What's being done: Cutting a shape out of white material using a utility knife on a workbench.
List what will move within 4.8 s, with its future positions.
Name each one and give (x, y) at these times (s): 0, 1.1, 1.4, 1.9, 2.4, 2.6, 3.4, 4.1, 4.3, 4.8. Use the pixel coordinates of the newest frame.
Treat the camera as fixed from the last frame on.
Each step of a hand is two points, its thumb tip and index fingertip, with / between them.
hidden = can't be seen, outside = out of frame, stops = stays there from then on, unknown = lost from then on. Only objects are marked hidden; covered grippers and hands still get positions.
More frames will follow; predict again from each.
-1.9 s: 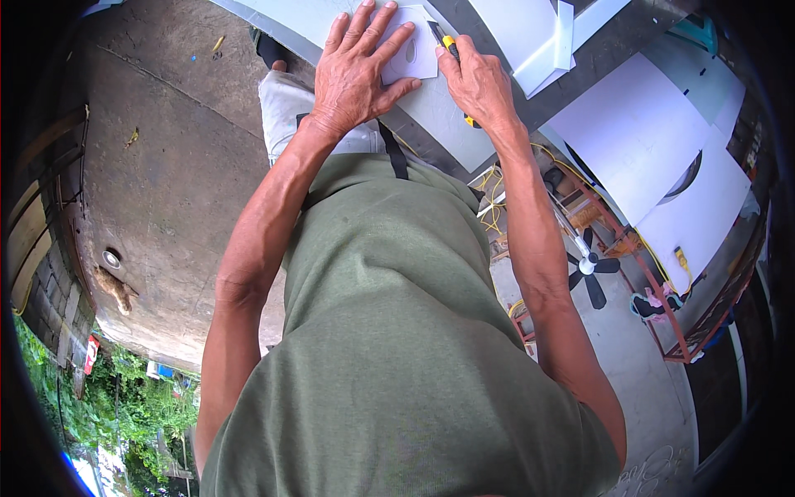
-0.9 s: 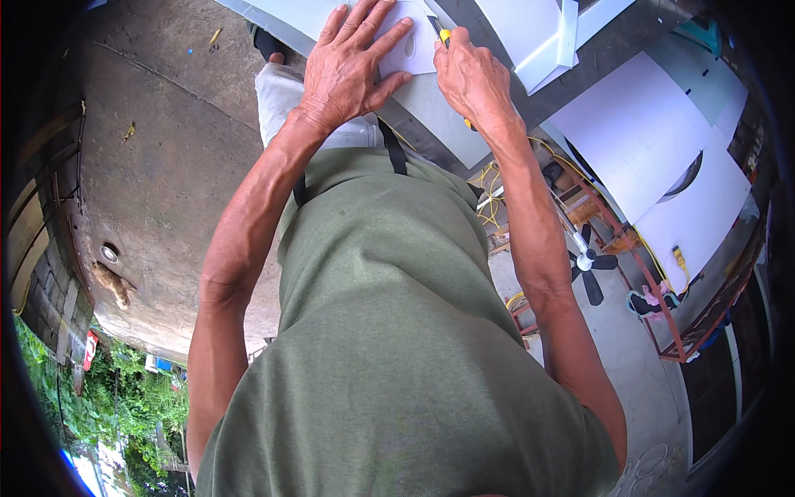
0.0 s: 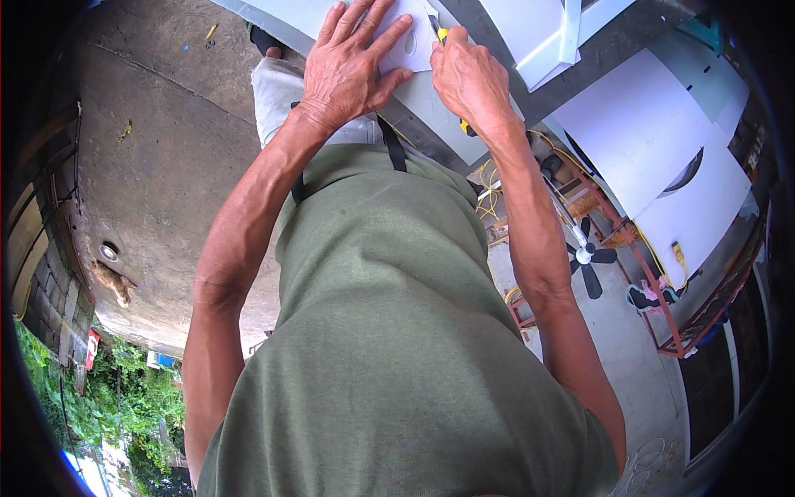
yellow and black utility knife: (453, 71) (451, 77) (447, 80) (445, 82) (445, 87) (451, 83) (470, 73) (471, 77) (471, 78) (468, 83)
right hand: (435, 51)/(454, 53) (433, 56)/(452, 59) (431, 57)/(450, 62) (429, 59)/(449, 66) (429, 64)/(448, 71) (435, 62)/(454, 66) (446, 53)/(466, 55) (447, 62)/(466, 66) (447, 65)/(465, 69) (447, 70)/(466, 74)

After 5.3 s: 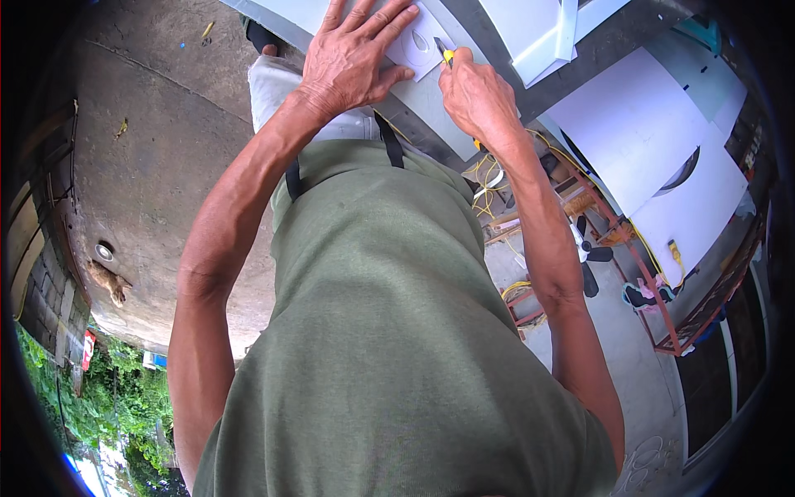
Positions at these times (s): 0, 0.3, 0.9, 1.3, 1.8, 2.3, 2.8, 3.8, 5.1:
yellow and black utility knife: (462, 87) (459, 91) (456, 95) (476, 86) (485, 81) (483, 85) (480, 90) (473, 101) (473, 101)
right hand: (443, 71)/(461, 74) (440, 71)/(460, 75) (438, 75)/(457, 82) (456, 67)/(475, 69) (461, 66)/(479, 65) (459, 68)/(477, 70) (459, 74)/(476, 78) (453, 82)/(470, 88) (453, 80)/(471, 86)

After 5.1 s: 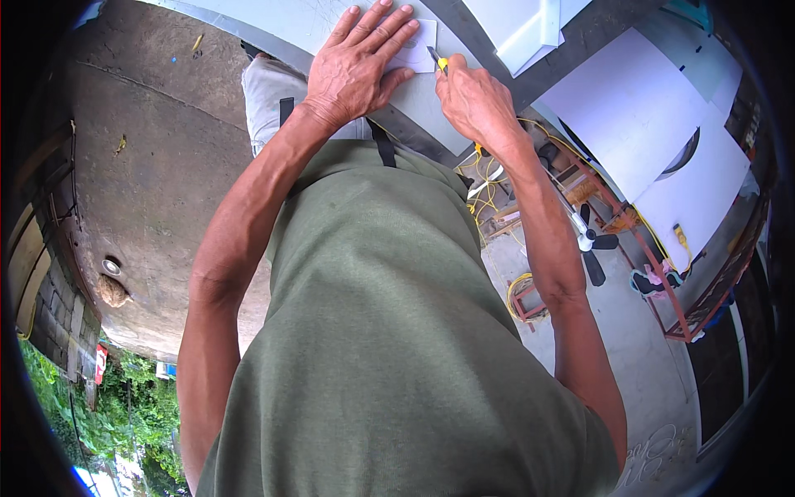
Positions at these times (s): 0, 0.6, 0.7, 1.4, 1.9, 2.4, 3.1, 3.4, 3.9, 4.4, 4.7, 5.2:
yellow and black utility knife: (461, 96) (453, 101) (453, 101) (475, 84) (469, 93) (463, 98) (479, 100) (455, 106) (451, 84) (457, 74) (464, 95) (460, 69)
small white sheet piece with drawn shape and slot: (405, 45) (405, 46) (405, 46) (406, 56) hidden hidden (399, 56) (398, 56) (396, 47) (403, 46) (410, 63) (409, 61)
right hand: (438, 76)/(457, 80) (433, 79)/(452, 85) (432, 79)/(451, 86) (448, 72)/(466, 67) (443, 76)/(461, 78) (440, 79)/(459, 81) (464, 77)/(471, 91) (446, 75)/(446, 91) (448, 48)/(441, 57) (447, 45)/(454, 39) (463, 68)/(459, 64) (452, 52)/(454, 42)

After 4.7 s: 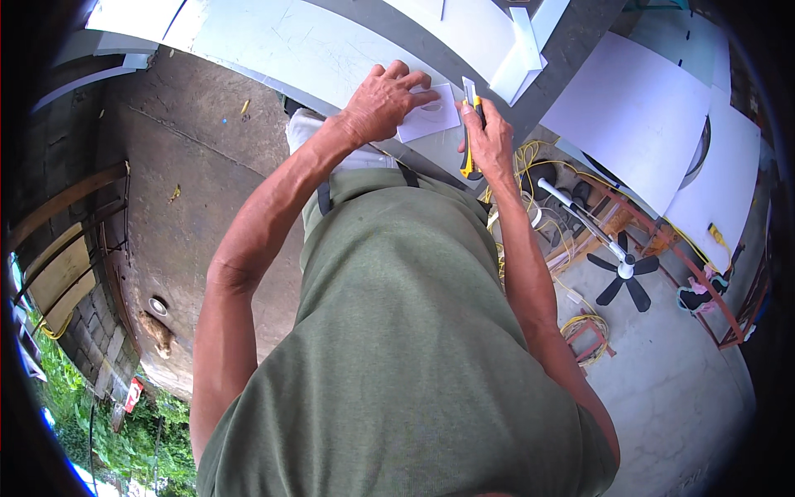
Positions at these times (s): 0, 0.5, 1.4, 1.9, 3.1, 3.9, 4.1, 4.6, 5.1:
yellow and black utility knife: (473, 130) (466, 108) (453, 156) (439, 174) (480, 135) (456, 118) stops
small white sheet piece with drawn shape and slot: (426, 112) (424, 110) (431, 130) (404, 134) (397, 91) (404, 93) stops
left hand: (396, 113)/(434, 88) (390, 145)/(383, 140) (408, 162)/(408, 160) (398, 158)/(397, 161) (594, 421)/(620, 404) (424, 119)/(404, 63) unknown
right hand: (466, 106)/(465, 105) (455, 94)/(457, 86) (449, 138)/(465, 126) (439, 148)/(443, 149) (476, 109)/(471, 120) (437, 108)/(450, 105) stops

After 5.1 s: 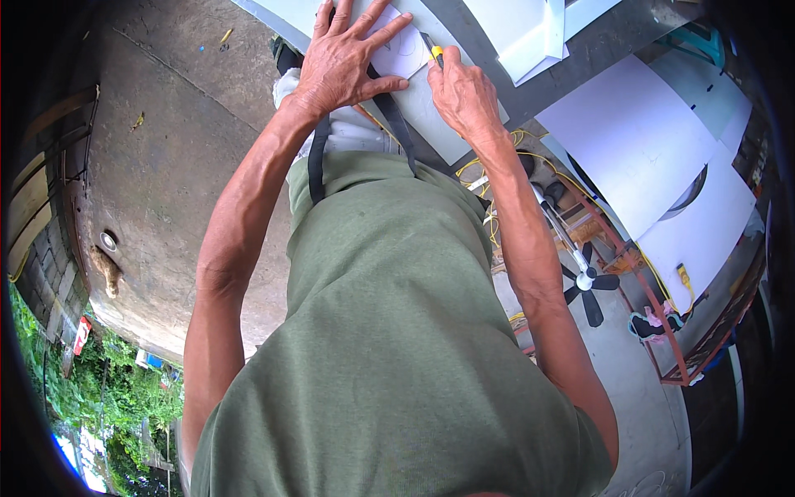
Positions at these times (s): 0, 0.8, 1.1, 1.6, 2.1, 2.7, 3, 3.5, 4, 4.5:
yellow and black utility knife: (451, 81) (453, 81) (452, 82) (449, 85) (447, 89) (445, 92) (443, 96) (440, 100) (457, 91) (476, 83)
small white sheet piece with drawn shape and slot: (397, 43) (398, 46) (397, 46) (397, 46) (400, 48) (400, 47) (400, 48) (401, 47) (402, 47) (404, 58)
right hand: (430, 66)/(446, 66) (430, 65)/(449, 66) (433, 70)/(449, 70) (427, 69)/(447, 72) (430, 75)/(447, 77) (429, 78)/(447, 79) (427, 79)/(446, 80) (426, 82)/(445, 85) unknown

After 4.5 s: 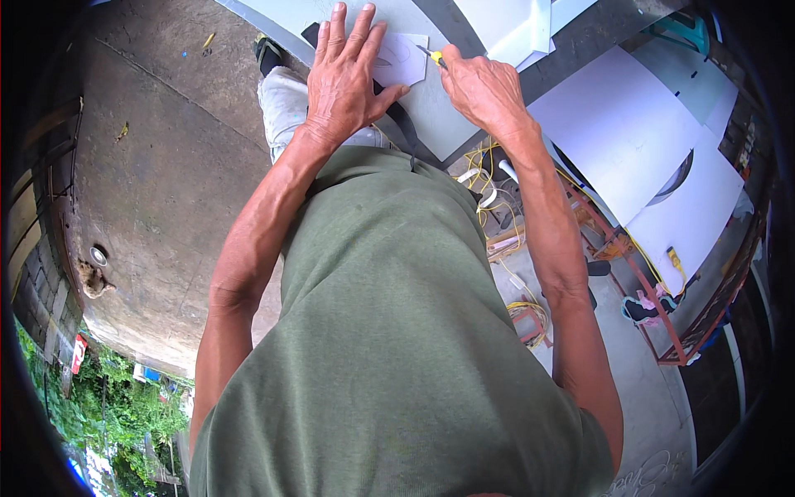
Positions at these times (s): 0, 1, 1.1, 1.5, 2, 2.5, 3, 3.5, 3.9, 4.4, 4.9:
yellow and black utility knife: (467, 81) (465, 84) (465, 85) (464, 89) (460, 94) (458, 101) (453, 103) (476, 78) (474, 84) (467, 89) (462, 96)
right hand: (442, 71)/(457, 65) (441, 74)/(457, 71) (443, 76)/(459, 74) (443, 80)/(459, 78) (439, 83)/(457, 84) (438, 87)/(455, 89) (433, 87)/(452, 90) (455, 67)/(468, 65) (449, 73)/(465, 72) (445, 80)/(460, 78) (440, 83)/(459, 85)

